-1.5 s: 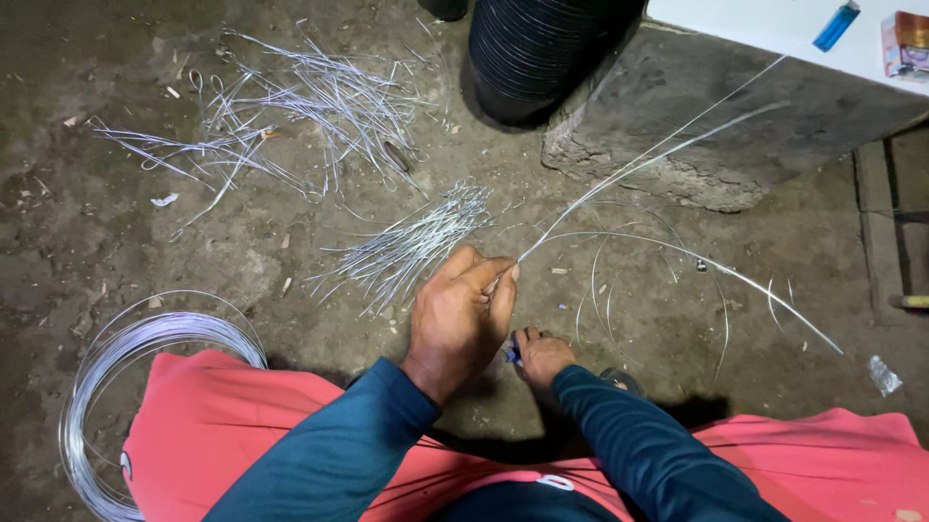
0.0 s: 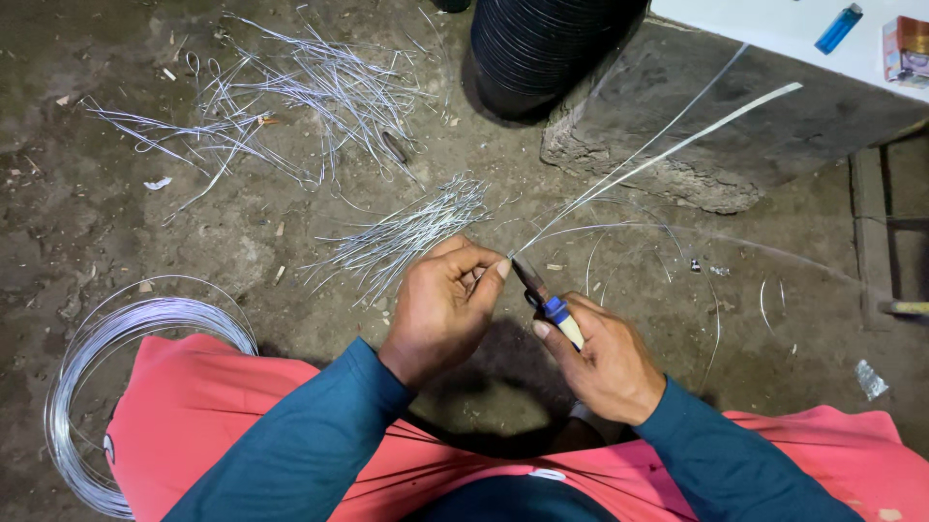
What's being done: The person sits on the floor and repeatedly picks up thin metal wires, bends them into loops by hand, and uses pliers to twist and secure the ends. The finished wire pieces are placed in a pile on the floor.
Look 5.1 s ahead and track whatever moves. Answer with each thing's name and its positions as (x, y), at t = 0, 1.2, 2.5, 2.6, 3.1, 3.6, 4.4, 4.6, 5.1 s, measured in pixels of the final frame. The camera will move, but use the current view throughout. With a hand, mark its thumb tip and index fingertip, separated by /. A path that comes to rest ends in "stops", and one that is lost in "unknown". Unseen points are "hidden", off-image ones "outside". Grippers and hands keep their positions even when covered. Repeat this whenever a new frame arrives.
thin silver wire bent into a loop: (584, 199) (576, 203) (537, 218) (536, 219) (542, 221) (545, 220) (546, 216) (547, 214) (554, 212)
right hand: (540, 330)/(548, 324) (539, 320)/(544, 307) (536, 322)/(545, 312) (536, 322)/(546, 312) (535, 319)/(545, 308) (531, 322)/(539, 305) stops

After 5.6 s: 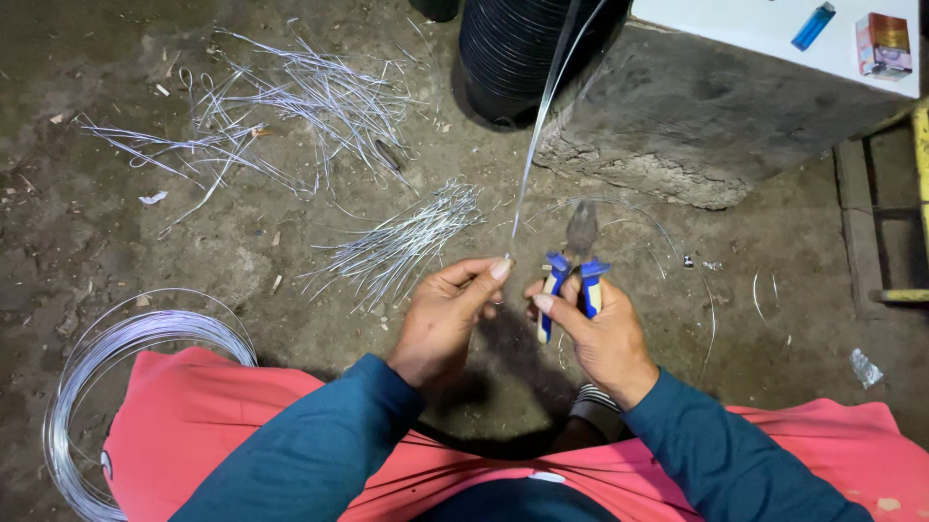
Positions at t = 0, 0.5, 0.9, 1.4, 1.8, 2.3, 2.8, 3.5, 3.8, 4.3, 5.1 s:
pliers with blue and cream handles: (576, 265) (584, 260) (570, 273) (569, 275) (558, 289) (518, 352) (541, 303) (612, 241) (603, 242) (550, 299) (551, 294)
thin silver wire bent into a loop: (524, 188) (521, 220) (504, 204) (492, 203) (473, 207) (404, 247) (417, 158) (542, 273) (539, 273) (507, 251) (510, 253)
left hand: (502, 272)/(512, 269) (522, 291)/(533, 286) (517, 287)/(529, 285) (510, 282)/(526, 286) (492, 272)/(507, 267) (354, 173)/(364, 165) (412, 184)/(423, 185) (530, 290)/(534, 288) (524, 284)/(527, 284) (499, 262)/(503, 260) (502, 264)/(505, 266)
right hand: (543, 301)/(569, 314) (551, 303)/(584, 312) (540, 317)/(582, 322) (537, 318)/(562, 323) (534, 331)/(568, 338) (508, 383)/(508, 373) (524, 331)/(548, 339) (565, 272)/(596, 288) (559, 274)/(570, 275) (543, 318)/(551, 309) (543, 312)/(555, 306)

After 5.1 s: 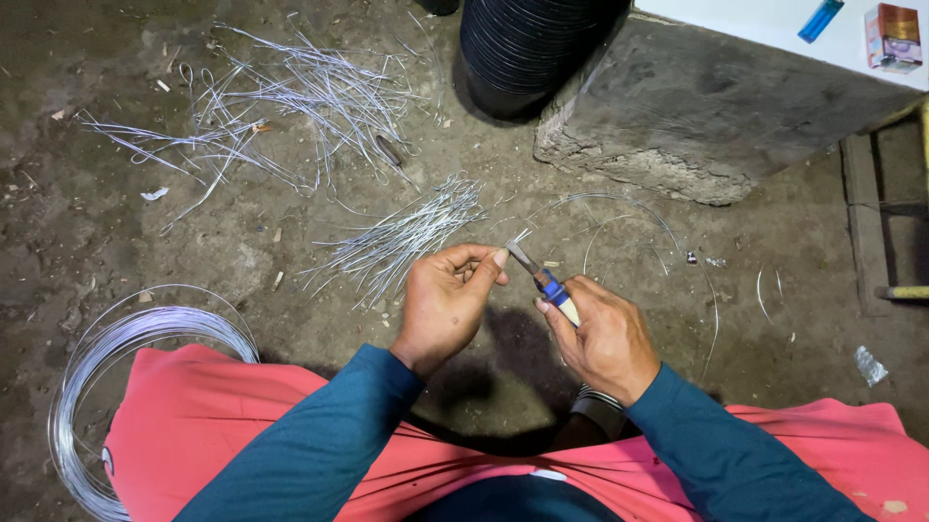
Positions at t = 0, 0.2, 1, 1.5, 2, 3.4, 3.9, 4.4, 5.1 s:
pliers with blue and cream handles: (550, 287) (553, 292) (538, 325) (512, 354) (501, 349) stops
thin silver wire bent into a loop: (509, 246) (505, 257) (340, 125) hidden hidden hidden hidden hidden hidden
thin curved silver wire: hidden hidden hidden hidden hidden (603, 234) (572, 231) (631, 174) (631, 139)
left hand: (501, 257)/(504, 260) (502, 263)/(505, 268) (339, 129)/(336, 125) (258, 180)/(244, 182) (420, 248)/(421, 231) (476, 253)/(478, 249) (482, 257)/(483, 247) (512, 197)/(515, 179) (516, 161)/(512, 147)
right hand: (542, 306)/(554, 300) (543, 317)/(550, 323) (536, 346)/(557, 348) (522, 373)/(528, 368) (535, 295)/(542, 284) (597, 250)/(599, 249) (592, 235)/(589, 239) (661, 200)/(660, 199) (728, 227)/(724, 223)

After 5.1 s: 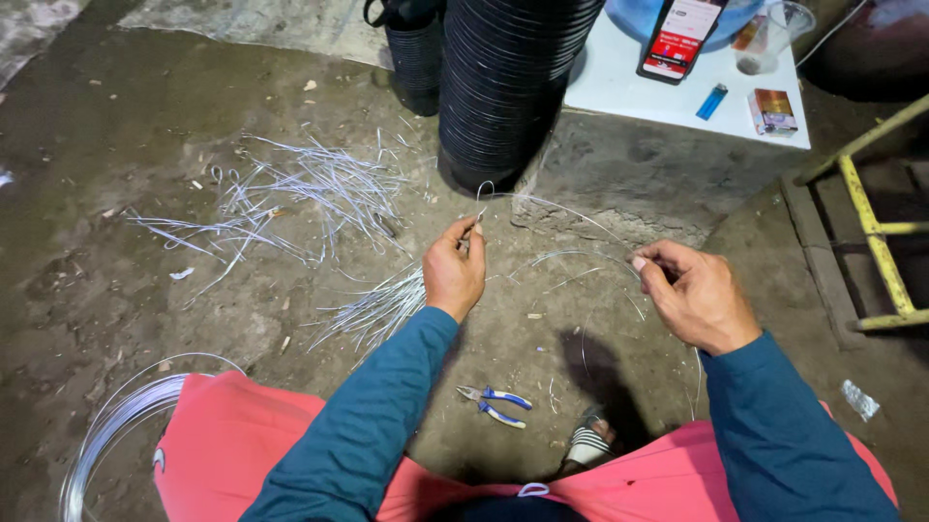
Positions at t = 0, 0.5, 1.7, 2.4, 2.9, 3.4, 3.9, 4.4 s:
thin curved silver wire: (559, 207) (547, 247) (438, 273) (422, 282) (421, 286) (423, 283) (418, 282) (405, 291)
left hand: (479, 229)/(476, 220) (514, 287)/(534, 264) (420, 251)/(420, 246) (341, 218)/(355, 201) (320, 215)/(329, 196) (291, 208)/(302, 187) (279, 208)/(295, 186) (280, 211)/(296, 194)
right hand: (637, 264)/(637, 263) (582, 283)/(579, 269) (488, 334)/(492, 328) (501, 351)/(502, 350) (512, 357)/(511, 357) (519, 353)/(518, 353) stops

